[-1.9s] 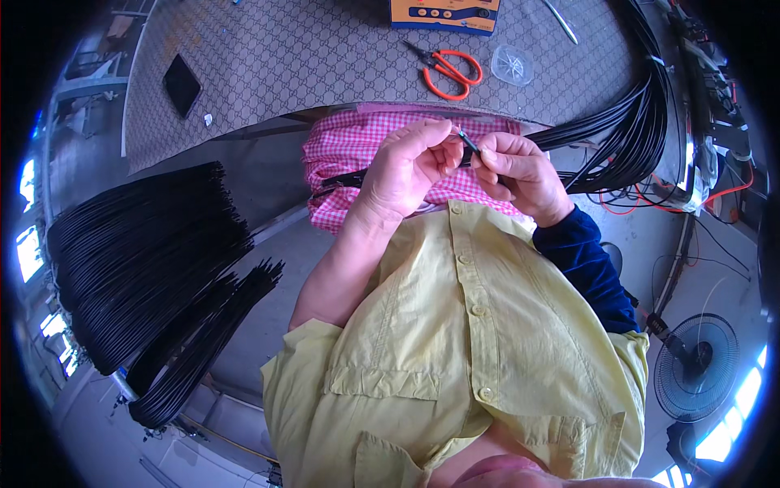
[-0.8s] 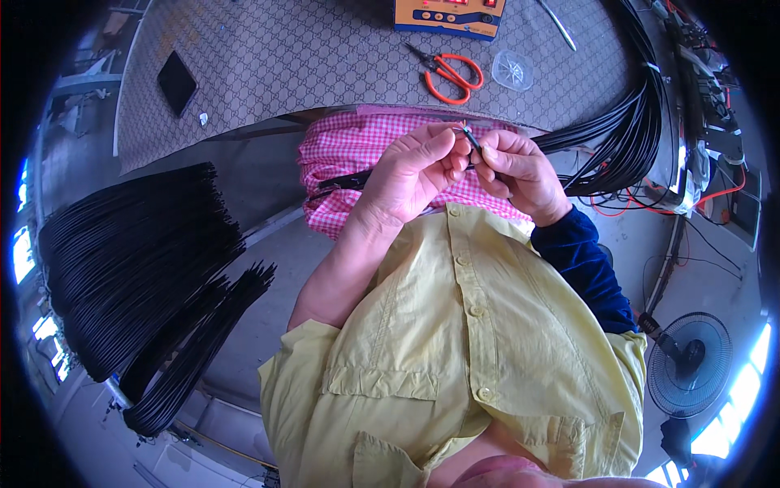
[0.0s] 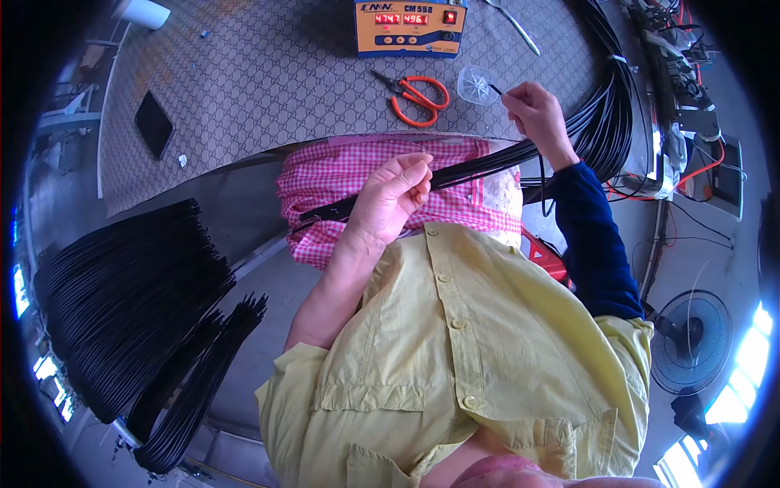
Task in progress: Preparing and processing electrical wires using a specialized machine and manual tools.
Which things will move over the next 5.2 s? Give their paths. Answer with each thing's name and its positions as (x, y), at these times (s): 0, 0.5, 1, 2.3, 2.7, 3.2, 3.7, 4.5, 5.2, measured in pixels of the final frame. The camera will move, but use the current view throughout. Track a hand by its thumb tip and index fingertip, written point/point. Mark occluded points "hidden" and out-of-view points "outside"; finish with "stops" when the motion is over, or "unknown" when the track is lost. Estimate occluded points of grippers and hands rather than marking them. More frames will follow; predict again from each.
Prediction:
black cable with stripped end: (500, 93) (498, 89) (509, 85) outside outside stops
right hand: (506, 96)/(508, 98) (506, 87)/(507, 92) (515, 88)/(515, 83) outside outside stops

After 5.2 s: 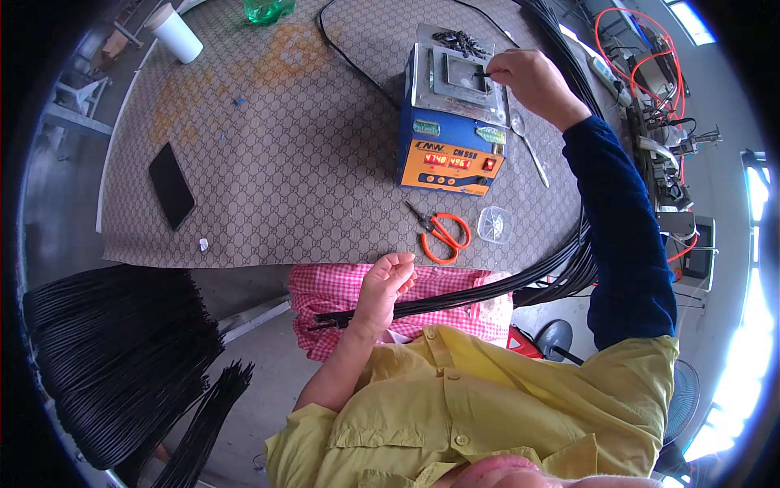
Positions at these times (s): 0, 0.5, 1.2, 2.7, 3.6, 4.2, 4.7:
right hand: (494, 71)/(492, 69) (495, 75)/(488, 72) (495, 73)/(492, 69) (496, 76)/(491, 73) (491, 63)/(493, 63) (480, 64)/(484, 68) (484, 64)/(489, 65)

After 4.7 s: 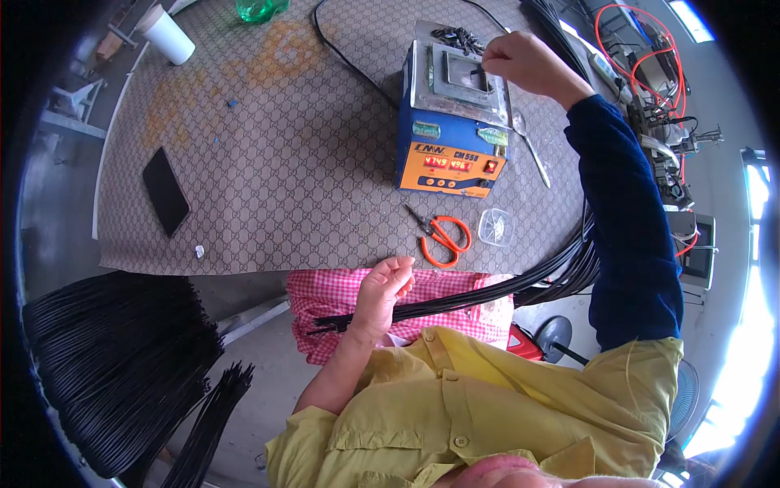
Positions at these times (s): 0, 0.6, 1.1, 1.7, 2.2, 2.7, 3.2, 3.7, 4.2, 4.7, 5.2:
black cable with stripped end: (480, 70) (503, 136) (487, 193) (490, 168) (485, 73) (477, 79) (483, 81) (500, 189) (488, 257) (479, 268) (473, 271)
left hand: (406, 269)/(412, 263) (422, 224)/(433, 219) (443, 186)/(468, 193) (438, 188)/(461, 196) (410, 212)/(423, 218) unknown
right hand: (486, 63)/(491, 64) (518, 134)/(507, 143) (503, 193)/(496, 195) (507, 172)/(500, 171) (493, 79)/(495, 74) (485, 78)/(490, 75) (490, 79)/(493, 76) (511, 187)/(502, 195) (496, 254)/(483, 250) (489, 265)/(478, 263) (483, 270)/(474, 268)

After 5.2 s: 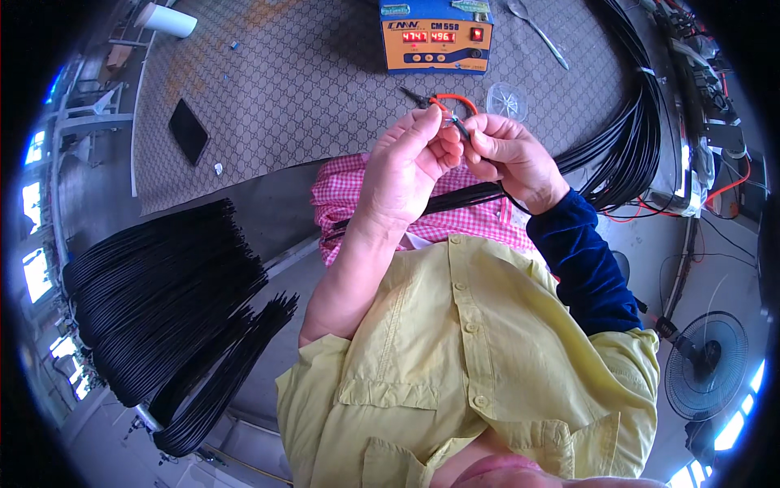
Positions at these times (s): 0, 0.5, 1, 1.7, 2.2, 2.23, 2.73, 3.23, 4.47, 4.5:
left hand: (421, 108)/(443, 122) (422, 118)/(443, 119) (417, 115)/(440, 123) (416, 130)/(427, 125) (418, 130)/(425, 126) (419, 130)/(425, 126) (423, 129)/(429, 126) (416, 121)/(432, 120) stops
right hand: (479, 131)/(468, 130) (475, 129)/(463, 133) (469, 135)/(458, 140) (468, 136)/(460, 135) (465, 141)/(461, 135) (465, 141)/(462, 135) (465, 139)/(464, 134) (471, 126)/(466, 126) stops

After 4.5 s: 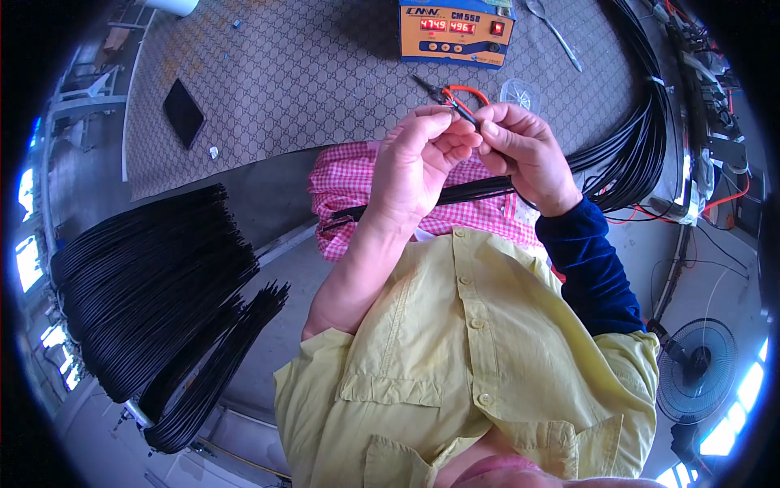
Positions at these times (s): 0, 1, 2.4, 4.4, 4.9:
black cable with stripped end: (469, 118) (479, 100) outside outside outside
left hand: (435, 114)/(452, 111) (437, 96)/(447, 92) (410, 89)/(424, 94) unknown
right hand: (493, 120)/(482, 120) (498, 117)/(492, 106) outside outside outside

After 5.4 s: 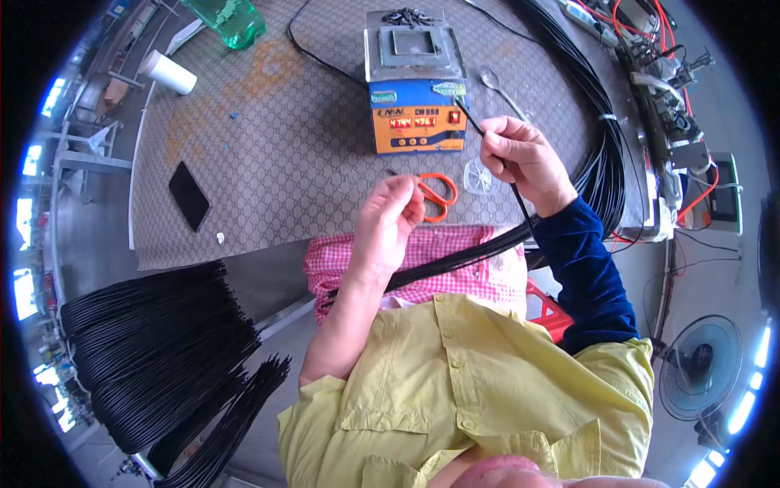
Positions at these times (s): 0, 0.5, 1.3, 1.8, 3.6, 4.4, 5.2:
black cable with stripped end: (478, 128) (492, 196) (494, 233) (501, 237) (426, 270) hidden hidden
black cable with stripped end: hidden hidden hidden hidden (557, 285) (468, 246) (455, 267)
left hand: (403, 184)/(414, 180) (446, 196)/(460, 190) (455, 207)/(469, 211) (465, 209)/(476, 212) (448, 274)/(449, 263) (459, 281)/(459, 275) (430, 263)/(437, 254)
right hand: (491, 132)/(482, 127) (506, 204)/(497, 197) (504, 236)/(498, 229) (511, 242)/(506, 232) (514, 297)/(519, 291) (468, 262)/(458, 253) (458, 275)/(468, 270)

